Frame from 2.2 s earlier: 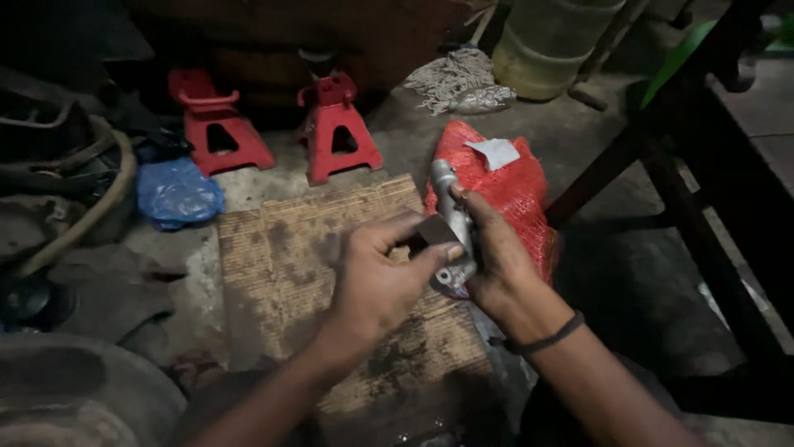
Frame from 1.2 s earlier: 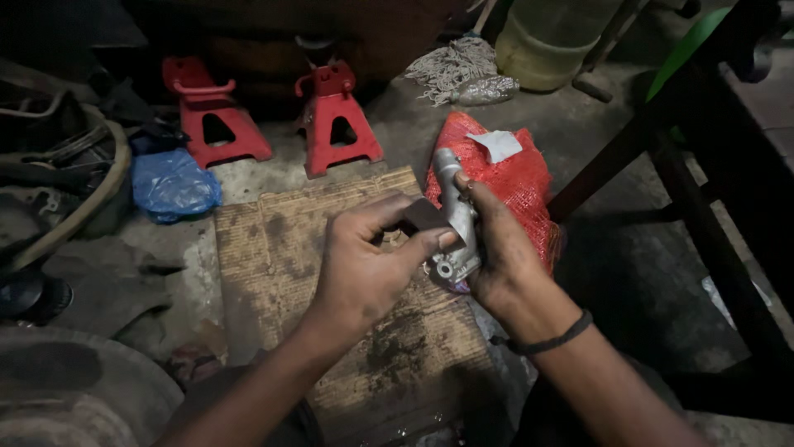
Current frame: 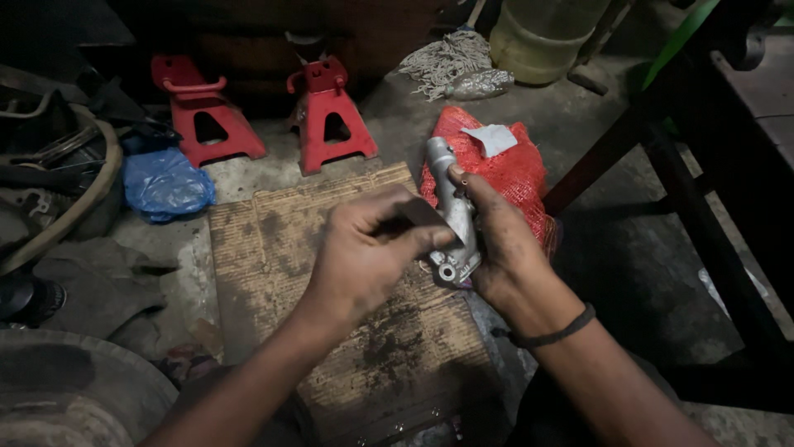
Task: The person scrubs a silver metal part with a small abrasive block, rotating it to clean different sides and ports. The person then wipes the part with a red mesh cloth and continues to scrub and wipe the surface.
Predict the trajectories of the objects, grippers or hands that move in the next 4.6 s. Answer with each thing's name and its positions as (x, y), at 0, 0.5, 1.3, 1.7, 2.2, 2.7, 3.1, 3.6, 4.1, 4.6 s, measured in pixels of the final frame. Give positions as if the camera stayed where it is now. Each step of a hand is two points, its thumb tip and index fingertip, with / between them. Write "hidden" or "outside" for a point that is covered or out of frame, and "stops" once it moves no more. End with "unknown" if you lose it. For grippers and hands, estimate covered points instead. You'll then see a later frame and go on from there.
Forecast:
silver metal pipe housing: (455, 214) (459, 214) (454, 216) (454, 216) (462, 205) (475, 192) (474, 193) (462, 200) (457, 199) (453, 184)
small dark abrasive block: (424, 217) (433, 226) (434, 230) (398, 198) (410, 233) (371, 218) (400, 223) (398, 248) (373, 229) (356, 215)
left hand: (448, 237)/(443, 234) (454, 250)/(453, 249) (452, 258)/(450, 254) (420, 221)/(409, 211) (433, 242)/(432, 239) (398, 232)/(398, 229) (411, 228)/(410, 215) (420, 247)/(425, 233) (393, 226)/(393, 224) (384, 207)/(386, 212)
right hand: (458, 172)/(439, 185) (462, 172)/(450, 186) (457, 175)/(443, 191) (458, 172)/(440, 182) (469, 161)/(458, 172) (491, 146)/(472, 153) (485, 152)/(464, 162) (477, 160)/(456, 170) (470, 158)/(450, 168) (468, 138)/(452, 150)

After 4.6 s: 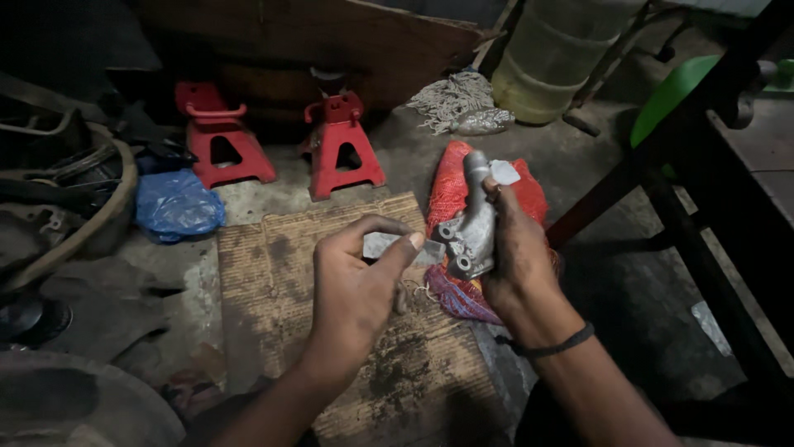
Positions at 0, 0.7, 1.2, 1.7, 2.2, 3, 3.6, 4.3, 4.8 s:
silver metal pipe housing: (476, 220) (479, 213) (500, 200) (536, 190) (626, 188) (638, 202) (600, 227) (609, 207) (603, 220)
small dark abrasive block: (391, 247) (414, 224) (443, 227) (504, 224) (571, 220) (569, 256) (506, 183) hidden hidden
left hand: (419, 241)/(418, 245) (419, 226)/(406, 223) (418, 250)/(441, 221) (498, 186)/(494, 166) (575, 225)/(569, 239) (577, 244)/(576, 252) (535, 180)/(526, 180) (552, 261)/(571, 234) (513, 219)/(530, 172)
right hand: (493, 178)/(476, 187) (503, 181)/(482, 186) (517, 161)/(504, 151) (564, 157)/(544, 158) (661, 147)/(628, 148) (658, 169)/(635, 164) (611, 193)/(590, 194) (635, 170)/(609, 171) (615, 184)/(599, 185)

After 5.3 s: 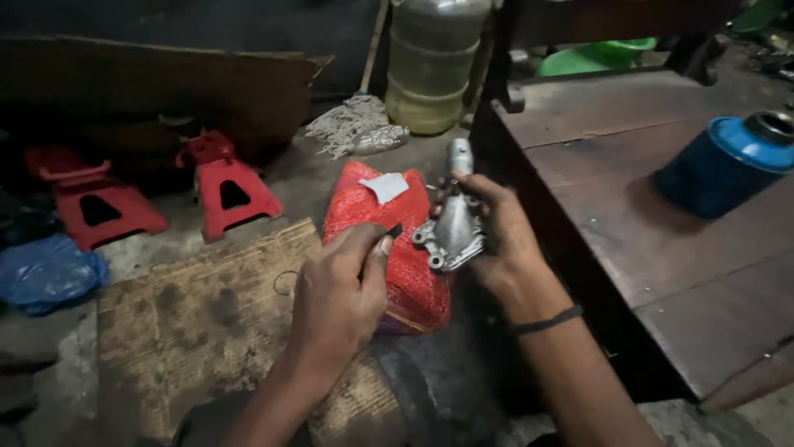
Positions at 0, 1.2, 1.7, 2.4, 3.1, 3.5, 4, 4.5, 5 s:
silver metal pipe housing: (455, 215) (382, 218) (410, 218) (434, 215) (439, 219) (445, 216) (473, 220) (476, 220) (479, 215)
small dark abrasive block: (390, 235) (354, 269) (357, 250) (391, 251) (379, 260) (409, 276) (432, 263) (444, 275) (454, 286)
left hand: (385, 244)/(385, 235) (372, 277)/(377, 279) (368, 251)/(358, 231) (402, 259)/(394, 249) (394, 259)/(389, 256) (416, 276)/(415, 277) (435, 270)/(428, 270) (441, 287)/(444, 262) (458, 279)/(451, 284)
right hand: (462, 176)/(448, 183) (376, 185)/(368, 191) (413, 181)/(396, 189) (440, 175)/(422, 182) (455, 178)/(430, 187) (467, 175)/(434, 186) (488, 183)/(479, 189) (492, 183)/(482, 191) (500, 179)/(490, 184)

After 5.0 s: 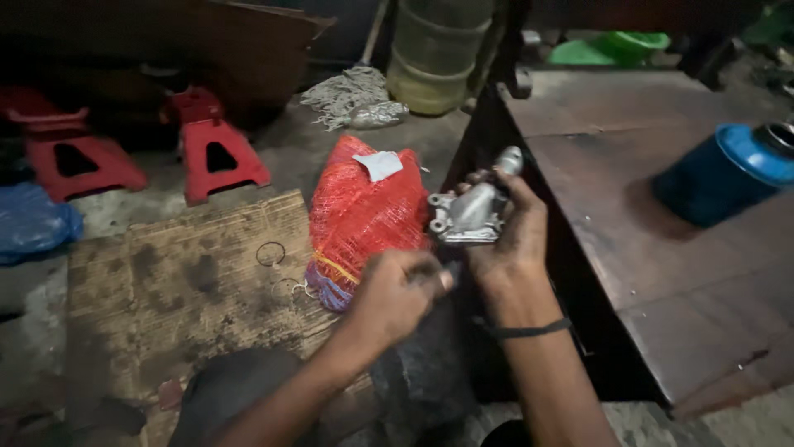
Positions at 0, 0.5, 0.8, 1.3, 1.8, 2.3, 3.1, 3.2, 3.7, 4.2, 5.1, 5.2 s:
silver metal pipe housing: (475, 205) (449, 206) (417, 221) (376, 211) (390, 214) (384, 216) (376, 220) (380, 221) (386, 218) (376, 224) (389, 224) (388, 225)
small dark abrasive block: (444, 273) (392, 233) (369, 246) (299, 230) hidden hidden hidden hidden (314, 254) hidden hidden hidden
left hand: (448, 267)/(440, 272) (390, 244)/(381, 244) (363, 257)/(361, 253) (293, 238)/(291, 231) (329, 263)/(333, 258) (341, 262)/(336, 262) (312, 271)/(317, 244) (325, 290)/(337, 261) (310, 263)/(307, 254) (308, 270)/(315, 250) (342, 274)/(340, 267) (341, 286)/(345, 277)
right hand: (501, 170)/(490, 174) (476, 180)/(465, 175) (443, 199)/(432, 196) (409, 194)/(396, 185) (421, 193)/(408, 185) (414, 189)/(403, 186) (404, 192)/(394, 195) (406, 190)/(398, 194) (416, 189)/(408, 190) (403, 189)/(389, 188) (419, 186)/(402, 188) (419, 186)/(405, 188)

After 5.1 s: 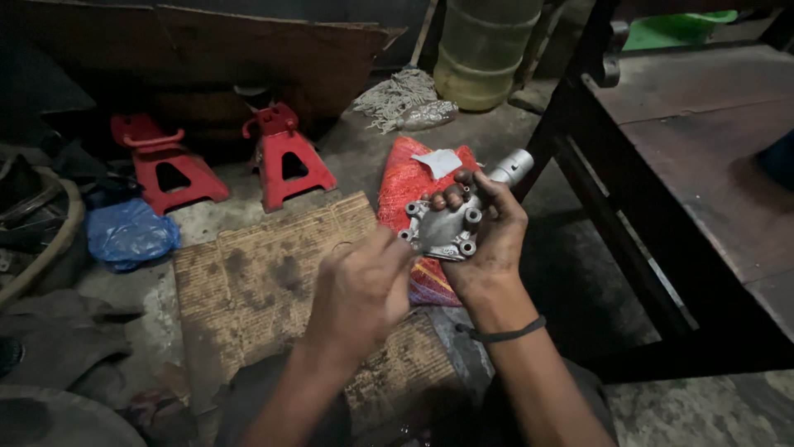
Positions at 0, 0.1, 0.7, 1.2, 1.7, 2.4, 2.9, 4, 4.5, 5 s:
silver metal pipe housing: (454, 215) (453, 216) (456, 214) (447, 218) (456, 216) (471, 242) (478, 242) (511, 233) (526, 231) (536, 237)
small dark abrasive block: hidden hidden (413, 252) (425, 258) (437, 263) (439, 276) (452, 279) (454, 264) (497, 274) (494, 272)
left hand: (415, 264)/(413, 257) (414, 275)/(418, 266) (393, 276)/(402, 255) (401, 281)/(410, 262) (436, 268)/(429, 264) (454, 270)/(448, 270) (467, 274)/(456, 273) (470, 255)/(459, 258) (504, 279)/(498, 279) (525, 275)/(519, 275)
right hand: (483, 174)/(466, 178) (484, 174)/(469, 177) (489, 172)/(478, 177) (479, 176)/(468, 181) (493, 179)/(474, 186) (506, 208)/(483, 217) (517, 202)/(495, 218) (556, 196)/(538, 208) (563, 196)/(535, 206) (570, 204)/(546, 216)

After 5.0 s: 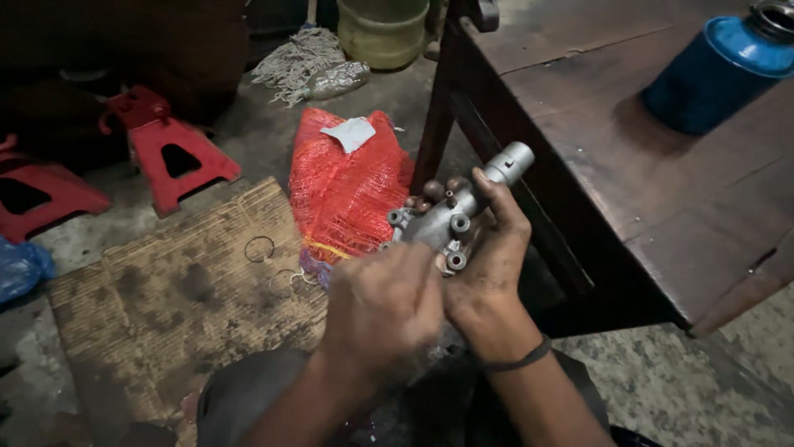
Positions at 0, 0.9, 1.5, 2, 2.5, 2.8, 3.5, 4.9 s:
silver metal pipe housing: (452, 215) (458, 210) (462, 208) (472, 213) (484, 201) (467, 206) (446, 208) (433, 211)
small dark abrasive block: (406, 265) (401, 263) (440, 269) (440, 275) (445, 273) (439, 245) (418, 271) (409, 270)
left hand: (439, 263)/(433, 264) (424, 256)/(421, 252) (452, 270)/(449, 260) (469, 276)/(458, 276) (449, 278)/(450, 268) (439, 291)/(446, 272) (427, 275)/(429, 260) (415, 270)/(414, 258)
right hand: (482, 174)/(459, 190) (512, 153)/(457, 182) (503, 158)/(441, 198) (515, 166)/(444, 199) (539, 157)/(459, 182) (509, 162)/(437, 185) (473, 165)/(417, 186) (463, 158)/(404, 180)

